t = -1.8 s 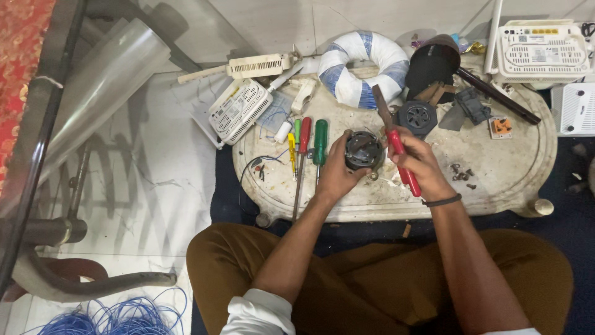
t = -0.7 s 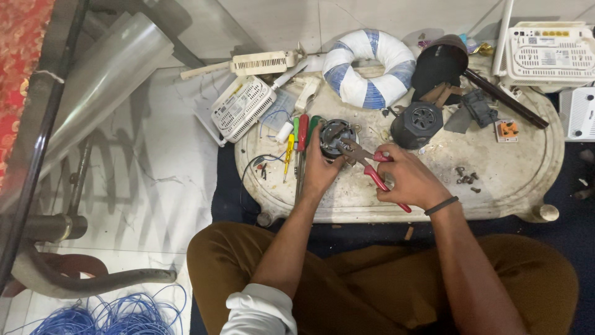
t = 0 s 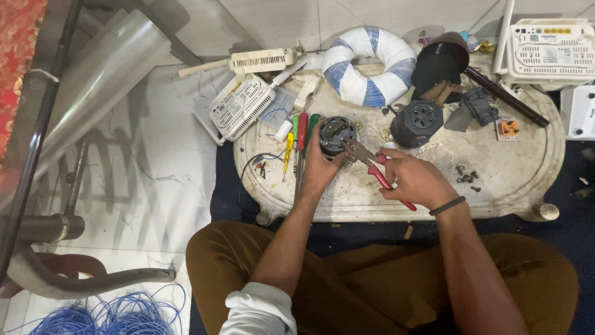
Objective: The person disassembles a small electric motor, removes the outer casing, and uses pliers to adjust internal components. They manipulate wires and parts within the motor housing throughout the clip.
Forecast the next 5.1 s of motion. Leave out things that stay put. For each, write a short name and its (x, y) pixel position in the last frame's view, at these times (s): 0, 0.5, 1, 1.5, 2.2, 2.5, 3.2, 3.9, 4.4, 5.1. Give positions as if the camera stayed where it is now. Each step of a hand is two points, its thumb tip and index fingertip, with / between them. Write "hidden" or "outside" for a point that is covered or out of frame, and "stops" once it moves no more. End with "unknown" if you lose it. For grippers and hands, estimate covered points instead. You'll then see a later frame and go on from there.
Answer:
red-handled pliers: (374, 167) (371, 172) (368, 175) (371, 174) (377, 172) (379, 170) (364, 181) (371, 174) (371, 175) (360, 178)
right hand: (386, 195)/(394, 184) (366, 192)/(374, 146) (365, 192)/(368, 156) (371, 186)/(371, 150) (380, 186)/(369, 150) (384, 184)/(368, 152) (352, 185)/(370, 165) (370, 182)/(371, 159) (369, 183)/(372, 162) (356, 183)/(370, 168)

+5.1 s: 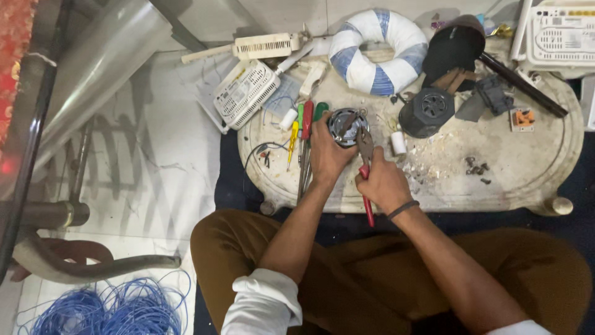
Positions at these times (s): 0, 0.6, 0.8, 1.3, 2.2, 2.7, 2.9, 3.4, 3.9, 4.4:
red-handled pliers: (366, 170) (371, 172) (374, 175) (381, 172) (372, 176) (368, 175) (369, 176) (369, 176) (373, 178) (374, 174)
right hand: (362, 175)/(377, 159) (370, 179)/(379, 161) (372, 179)/(381, 160) (381, 178)/(383, 158) (354, 186)/(382, 163) (361, 180)/(378, 168) (361, 181)/(377, 169) (366, 178)/(378, 171) (372, 177)/(380, 170) (374, 175)/(379, 170)

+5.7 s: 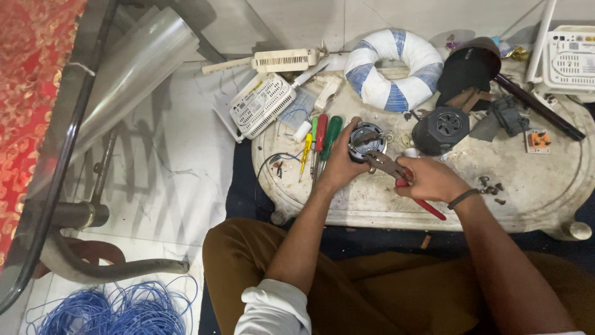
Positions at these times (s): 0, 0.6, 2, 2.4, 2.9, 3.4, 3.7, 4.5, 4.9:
red-handled pliers: (403, 180) (394, 192) (387, 194) stops
left hand: (371, 167)/(356, 118) (374, 166)/(354, 118) (388, 170)/(360, 130) stops
right hand: (398, 194)/(407, 180) (394, 203)/(382, 189) (387, 162)/(392, 156) (387, 163)/(389, 158) (390, 161)/(393, 161) (390, 164)/(393, 161) (390, 164)/(390, 161) (385, 165)/(390, 161) (387, 167)/(391, 155)

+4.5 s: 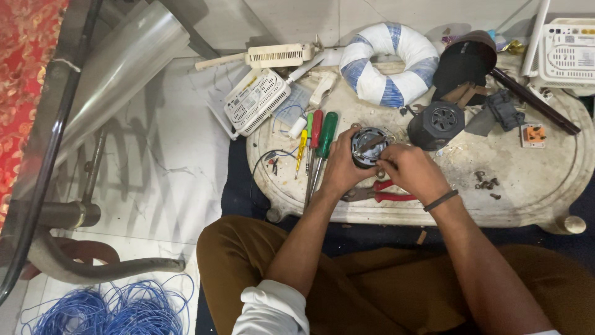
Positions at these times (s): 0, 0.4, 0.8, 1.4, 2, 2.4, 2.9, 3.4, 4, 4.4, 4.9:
left hand: (380, 170)/(356, 126) (380, 170)/(356, 126) (380, 168)/(354, 126) (381, 168)/(350, 129) (378, 166)/(349, 127) (379, 172)/(356, 128) (367, 186)/(357, 132) (371, 179)/(359, 131) stops
right hand: (379, 164)/(384, 160) (381, 166)/(385, 154) (382, 164)/(387, 160) (382, 163)/(390, 151) (381, 162)/(386, 154) (381, 166)/(381, 162) (374, 173)/(382, 168) (375, 175)/(384, 168) (373, 175)/(379, 168) (377, 183)/(378, 168) (380, 182)/(373, 168)

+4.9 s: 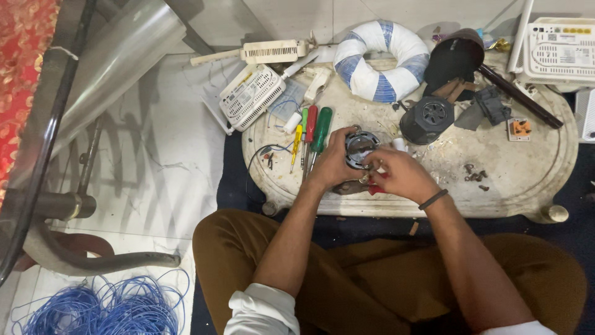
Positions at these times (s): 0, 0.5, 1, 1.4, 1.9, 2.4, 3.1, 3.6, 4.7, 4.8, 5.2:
left hand: (364, 175)/(352, 129) (363, 175)/(352, 127) (364, 173)/(351, 127) (363, 174)/(351, 128) (364, 173)/(351, 126) (363, 172)/(350, 127) (362, 171)/(351, 126) (367, 172)/(349, 128) (361, 170)/(365, 157) stops
right hand: (373, 176)/(366, 163) (372, 180)/(359, 166) (375, 172)/(365, 157) (375, 173)/(364, 159) (368, 170)/(370, 160) (368, 171)/(364, 160) (369, 168)/(369, 158) (370, 167)/(370, 157) (368, 168)/(368, 156) (369, 167)/(368, 156) (379, 158)/(377, 139)

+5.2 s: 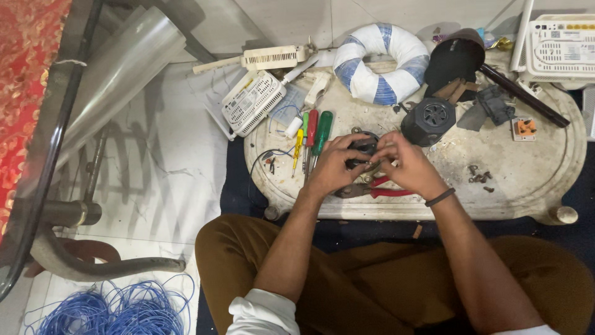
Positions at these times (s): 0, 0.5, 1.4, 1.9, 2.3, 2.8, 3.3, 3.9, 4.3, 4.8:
left hand: (366, 171)/(370, 160) (367, 169)/(370, 163) (374, 169)/(368, 162) (379, 169)/(366, 160) (377, 168)/(366, 159) (374, 151)/(366, 156) (369, 148)/(365, 152) (366, 145)/(366, 157) (365, 157)/(365, 157) (360, 156)/(362, 155)
right hand: (381, 162)/(379, 143) (390, 157)/(384, 145) (381, 172)/(383, 155) (373, 177)/(376, 164) (371, 173)/(376, 165) (366, 171)/(375, 164) (373, 168)/(375, 162) (375, 165)/(376, 157) (377, 158)/(376, 158) (368, 168)/(372, 159)

